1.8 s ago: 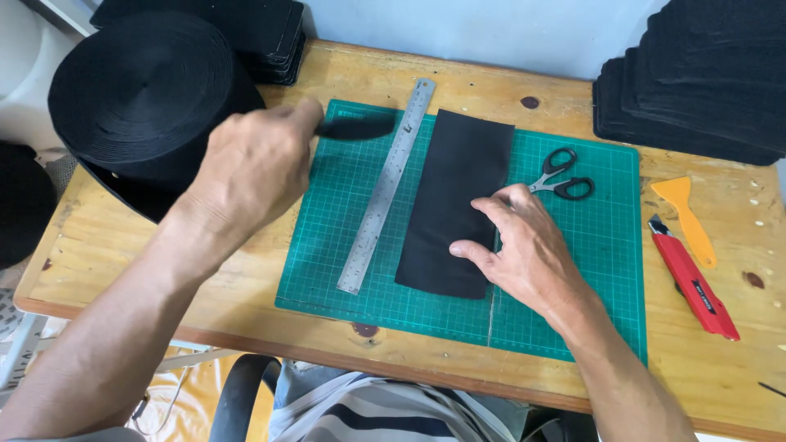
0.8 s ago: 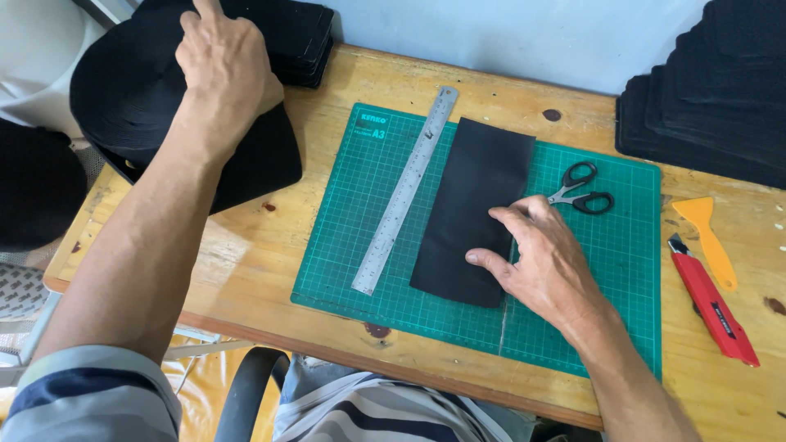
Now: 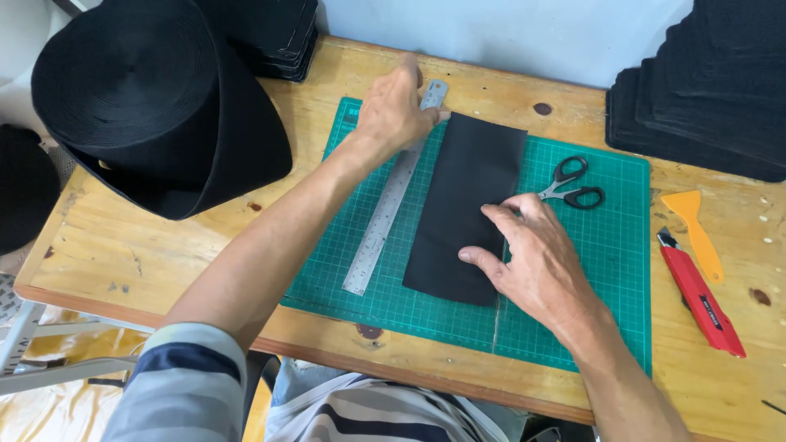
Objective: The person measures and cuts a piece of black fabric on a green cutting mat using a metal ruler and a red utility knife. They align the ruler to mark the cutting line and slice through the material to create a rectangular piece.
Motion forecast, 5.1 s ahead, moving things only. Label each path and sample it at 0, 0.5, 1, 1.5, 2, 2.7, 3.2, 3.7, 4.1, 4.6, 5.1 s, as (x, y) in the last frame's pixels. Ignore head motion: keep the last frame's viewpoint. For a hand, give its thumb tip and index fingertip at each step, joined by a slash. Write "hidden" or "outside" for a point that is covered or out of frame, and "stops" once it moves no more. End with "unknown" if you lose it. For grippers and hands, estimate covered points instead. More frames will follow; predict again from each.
metal ruler: (397, 185) (388, 179) (379, 141) (381, 168) (383, 189) (395, 176) (449, 139) (355, 138) (343, 200) (355, 243) (379, 251)
rectangular black fabric piece: (465, 207) (465, 207) (465, 207) (472, 203) (479, 207) (479, 207) (482, 187) (569, 139) (479, 174) (448, 177) (485, 188)
left hand: (448, 116)/(415, 87) (456, 98)/(428, 96) (385, 17)/(363, 45) (317, 114)/(302, 120) (358, 205)/(333, 216) (448, 196)/(441, 195) (507, 135)/(515, 104) (405, 127)/(416, 89) (421, 209)/(434, 194) (416, 235)/(426, 245) (432, 249)/(449, 248)
right hand: (465, 255)/(486, 207) (464, 254)/(486, 207) (467, 251)/(485, 206) (486, 237)/(483, 230) (490, 239)/(480, 231) (471, 260)/(508, 245) (513, 229)/(516, 239) (615, 174)/(615, 182) (488, 259)/(484, 279) (485, 275)/(510, 287) (507, 289)/(514, 291)

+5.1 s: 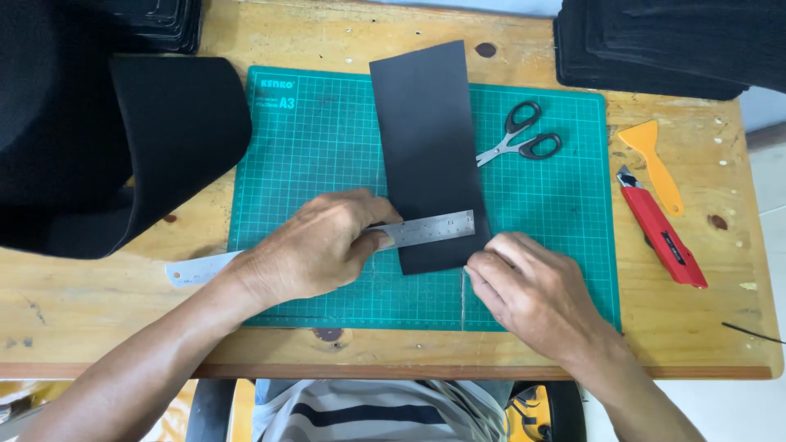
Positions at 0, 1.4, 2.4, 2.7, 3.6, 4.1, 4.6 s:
metal ruler: (322, 248) (290, 272) stops
rectangular black fabric piece: (430, 157) (383, 144) (387, 150) stops
left hand: (381, 236)/(400, 231) (343, 241)/(364, 233) (342, 266)/(362, 247) (344, 266)/(362, 249) (336, 270)/(364, 249) stops
right hand: (468, 266)/(475, 267) (436, 247)/(425, 219) (437, 249)/(424, 219) stops

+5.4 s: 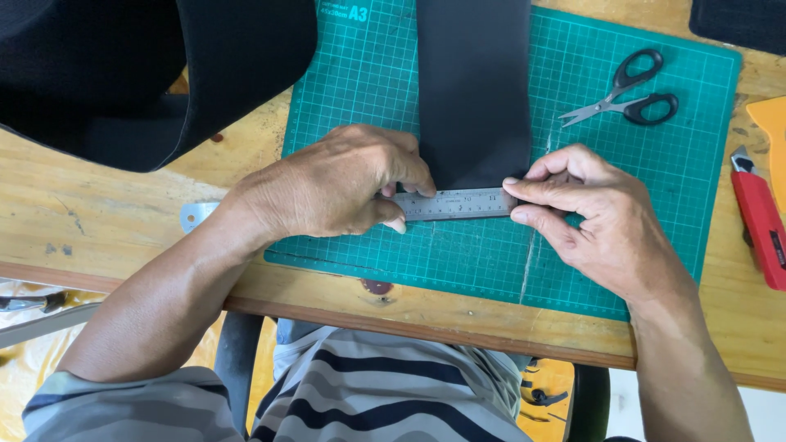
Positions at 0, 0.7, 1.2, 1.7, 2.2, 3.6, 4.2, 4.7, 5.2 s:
right hand: (514, 215)/(504, 183) (519, 216)/(510, 182) (515, 216)/(508, 182) (513, 211)/(505, 181) (514, 212)/(505, 182) (515, 197)/(512, 177) stops

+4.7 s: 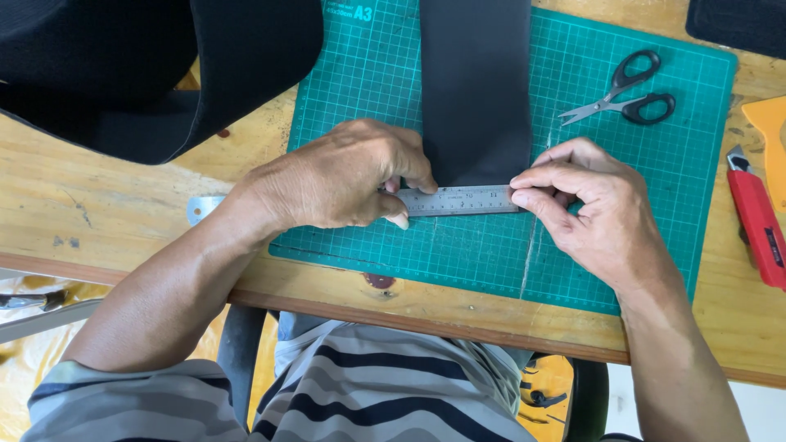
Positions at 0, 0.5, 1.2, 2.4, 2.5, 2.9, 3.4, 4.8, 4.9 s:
metal ruler: (352, 204) (356, 204) (357, 204) (354, 204) (354, 204) (354, 207) (357, 204) (370, 202) (372, 202)
red utility knife: (758, 221) (758, 221) (758, 221) (758, 221) (758, 221) (758, 221) (758, 221) (553, 266) (553, 267)
left hand: (400, 218)/(430, 194) (400, 218)/(431, 194) (402, 221)/(430, 194) (398, 218)/(432, 194) (414, 217)/(431, 205) (484, 218)/(503, 217) (483, 209)/(501, 213) (487, 202)/(516, 207) (494, 205)/(517, 207)
right hand: (512, 193)/(511, 183) (516, 193)/(513, 182) (516, 194)/(513, 183) (509, 196)/(510, 185) (512, 194)/(512, 185) (513, 197)/(516, 186) (715, 188)/(753, 171) (536, 279)/(556, 221) (536, 278)/(556, 220)

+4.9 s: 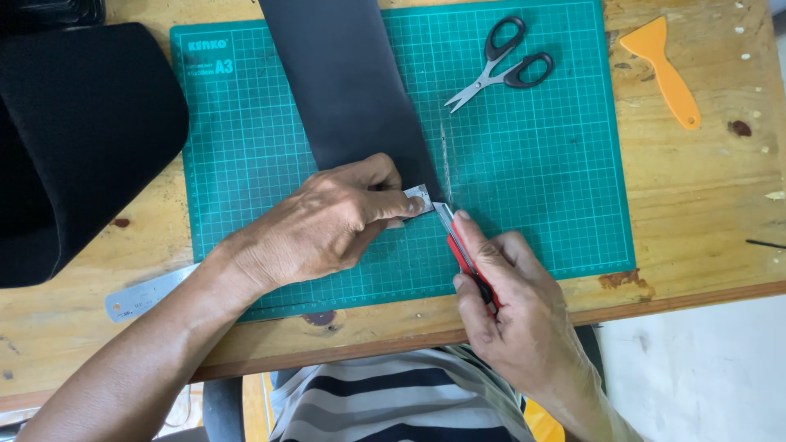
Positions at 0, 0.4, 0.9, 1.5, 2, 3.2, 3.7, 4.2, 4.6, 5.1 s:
red utility knife: (472, 260) (457, 272) (457, 274) (463, 283) (461, 266) (471, 287) (657, 186) (664, 204) stops
left hand: (398, 216)/(421, 212) (391, 216)/(422, 213) (391, 219)/(420, 209) (385, 219)/(420, 213) (389, 216)/(422, 210) (387, 216)/(420, 213) (387, 215)/(422, 209) (390, 217)/(422, 209) (396, 218)/(424, 211) (390, 223)/(403, 171)
right hand: (461, 275)/(460, 214) (439, 288)/(444, 221) (450, 288)/(446, 224) (457, 298)/(455, 228) (451, 280)/(456, 217) (467, 306)/(452, 230) (621, 189)/(651, 133) (449, 198)/(437, 186) (443, 185)/(444, 196) (452, 194)/(445, 205)

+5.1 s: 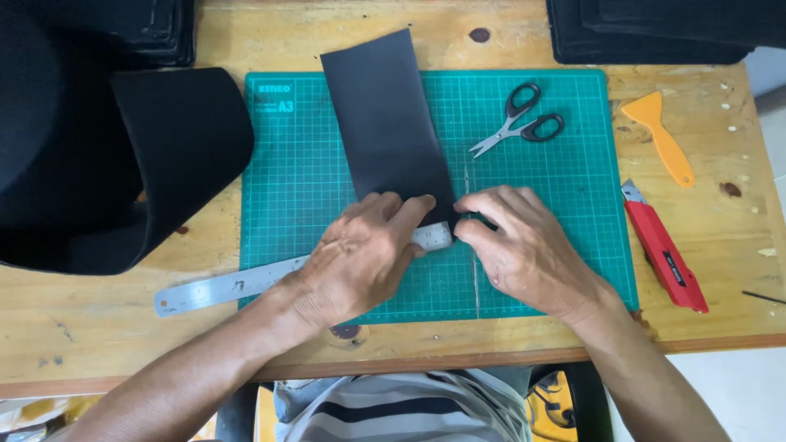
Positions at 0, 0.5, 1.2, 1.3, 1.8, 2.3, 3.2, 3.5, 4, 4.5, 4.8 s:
metal ruler: (305, 269) (272, 246) (270, 225) stops
rectangular black fabric piece: (388, 145) (410, 237) (417, 289) stops
left hand: (413, 248)/(429, 202) (384, 207)/(385, 203) (380, 194)/(390, 169) (381, 194)/(382, 165) (315, 214)/(325, 204) (313, 224)/(326, 204) (316, 223)/(326, 203) stops
right hand: (472, 225)/(464, 234) (501, 327)/(490, 335) (428, 215)/(435, 199) (413, 210)/(416, 173) (415, 191)/(407, 169) (412, 185)/(402, 164) (411, 186)/(403, 163) (412, 185)/(405, 162) (412, 184)/(405, 163) (433, 175)/(416, 158) (419, 193)/(410, 178)

